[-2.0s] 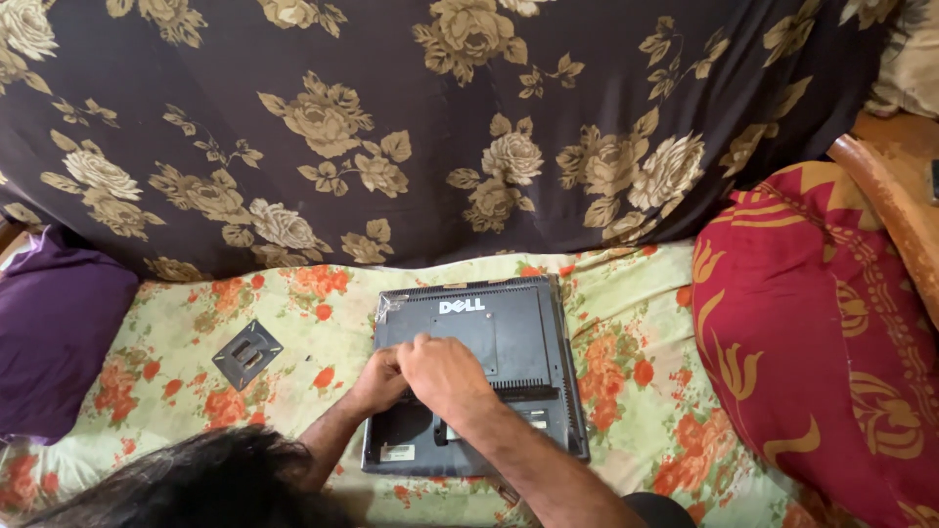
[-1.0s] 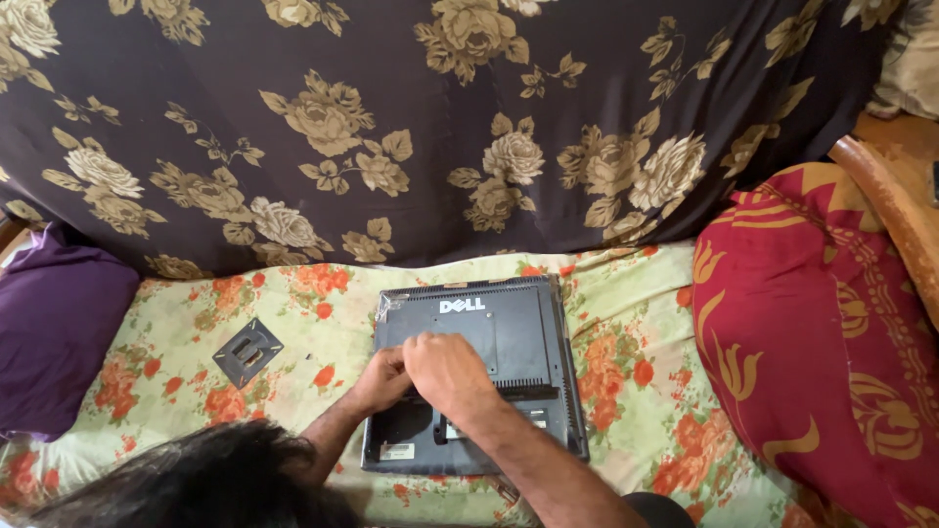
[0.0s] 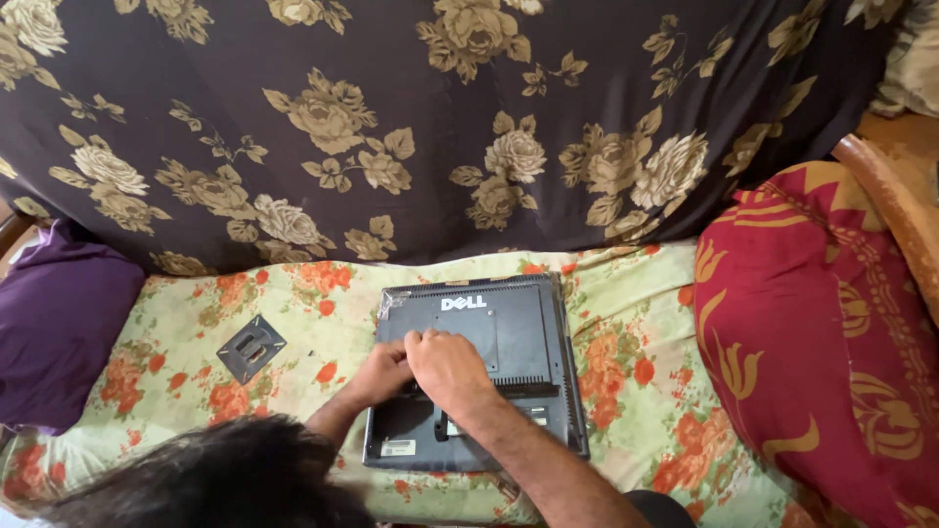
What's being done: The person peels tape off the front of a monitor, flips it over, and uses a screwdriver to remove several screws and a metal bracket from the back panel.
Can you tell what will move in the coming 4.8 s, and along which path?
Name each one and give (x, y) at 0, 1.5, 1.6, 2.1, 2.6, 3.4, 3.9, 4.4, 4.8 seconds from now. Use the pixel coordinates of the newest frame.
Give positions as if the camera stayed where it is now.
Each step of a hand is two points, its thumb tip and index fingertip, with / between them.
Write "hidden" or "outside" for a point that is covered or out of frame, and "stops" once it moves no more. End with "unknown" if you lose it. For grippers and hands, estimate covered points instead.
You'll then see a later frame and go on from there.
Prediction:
yellow-handled screwdriver: hidden (422, 356) (429, 355) (435, 371) (499, 350) (477, 371) (481, 369) hidden hidden
left hand: (420, 361)/(423, 360) (407, 350)/(423, 350) (411, 353)/(423, 356) (426, 369)/(435, 372) (394, 344)/(392, 335) (409, 338)/(403, 327) (410, 339)/(404, 327) (411, 341)/(405, 333) (412, 342)/(407, 334)
right hand: (422, 356)/(422, 350) (420, 358)/(418, 354) (420, 358)/(421, 355) (434, 372)/(432, 368) (510, 349)/(513, 354) (494, 367)/(496, 372) (490, 366)/(492, 357) (488, 354)/(474, 324) (497, 365)/(470, 333)

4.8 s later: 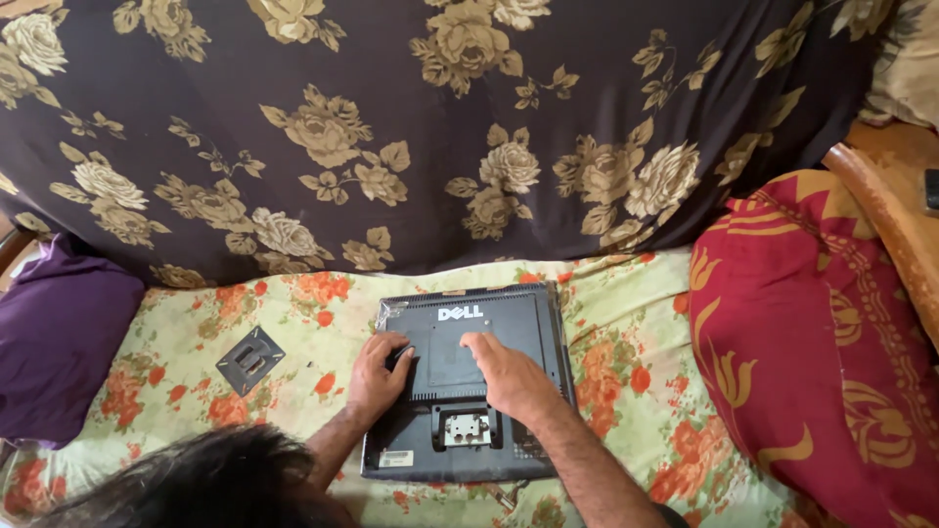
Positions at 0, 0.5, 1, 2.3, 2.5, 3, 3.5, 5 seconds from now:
right hand: (493, 374)/(466, 342) (480, 366)/(475, 350) (474, 358)/(481, 360) (478, 347)/(488, 347) (473, 352)/(484, 351) (474, 354)/(474, 343) (471, 351)/(477, 345) (473, 363)/(478, 358)

